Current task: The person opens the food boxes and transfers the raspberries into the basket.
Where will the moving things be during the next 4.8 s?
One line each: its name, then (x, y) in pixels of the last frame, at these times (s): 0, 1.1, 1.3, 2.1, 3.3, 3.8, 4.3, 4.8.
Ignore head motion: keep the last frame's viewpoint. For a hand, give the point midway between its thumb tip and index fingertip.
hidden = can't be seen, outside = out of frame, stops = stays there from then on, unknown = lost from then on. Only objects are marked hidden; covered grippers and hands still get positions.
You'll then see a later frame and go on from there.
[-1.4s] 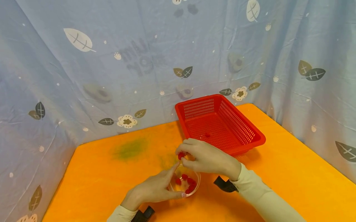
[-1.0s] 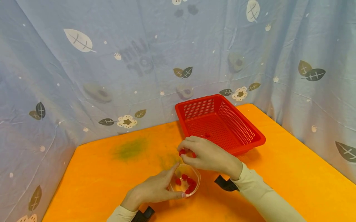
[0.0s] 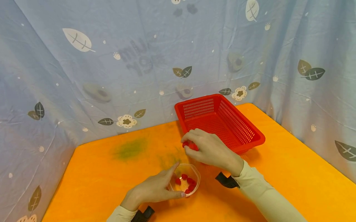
red raspberry: (186, 145) (192, 143) hidden hidden (201, 152) stops
right hand: (185, 148) (190, 146) (192, 146) (192, 149) (176, 174) (177, 184) (184, 192) (180, 196)

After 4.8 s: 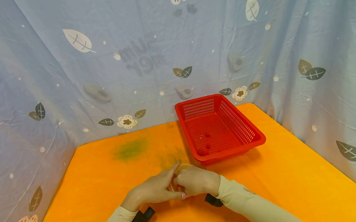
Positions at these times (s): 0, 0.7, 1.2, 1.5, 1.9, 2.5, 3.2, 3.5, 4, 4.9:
red raspberry: hidden hidden hidden hidden hidden hidden hidden (183, 184) (183, 181) (179, 169)
right hand: (181, 197) (181, 193) (180, 192) (182, 193) (181, 191) (184, 194) (184, 190) (183, 190) (184, 188) (178, 176)

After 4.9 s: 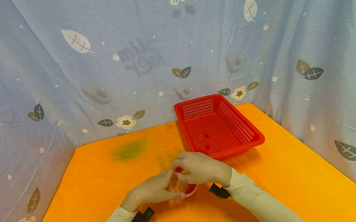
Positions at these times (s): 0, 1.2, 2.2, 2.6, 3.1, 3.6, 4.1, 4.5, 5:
red raspberry: (179, 170) (181, 155) (186, 146) (188, 144) (190, 143) hidden hidden hidden hidden
right hand: (177, 176) (179, 161) (185, 149) (187, 148) (188, 148) (190, 144) stops

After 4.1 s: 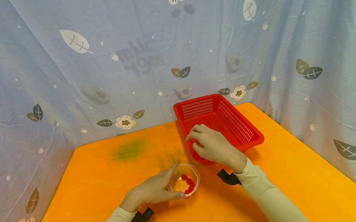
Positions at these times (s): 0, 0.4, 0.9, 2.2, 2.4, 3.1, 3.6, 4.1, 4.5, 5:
right hand: (191, 143) (190, 144) (190, 144) (178, 180) (177, 184) (183, 196) (184, 197) (183, 196) (185, 197) (186, 198)

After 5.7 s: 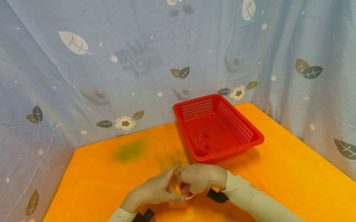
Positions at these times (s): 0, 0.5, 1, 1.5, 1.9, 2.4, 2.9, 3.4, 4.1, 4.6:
red raspberry: (183, 186) (182, 180) (179, 175) (180, 168) (180, 163) (181, 160) (182, 156) (186, 149) (192, 142) (199, 135)
right hand: (185, 194) (183, 187) (180, 181) (180, 175) (180, 170) (180, 165) (181, 161) (186, 153) (190, 147) (197, 140)

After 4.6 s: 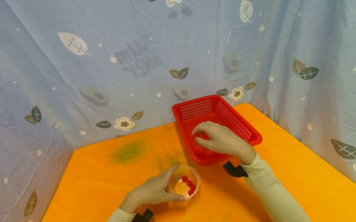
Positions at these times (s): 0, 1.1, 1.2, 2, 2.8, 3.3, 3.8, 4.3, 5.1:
red raspberry: (198, 135) (209, 128) (209, 128) (204, 150) stops
right hand: (196, 140) (206, 130) (207, 130) (209, 129) (196, 142) (184, 162) (181, 184) (181, 189) (185, 195)

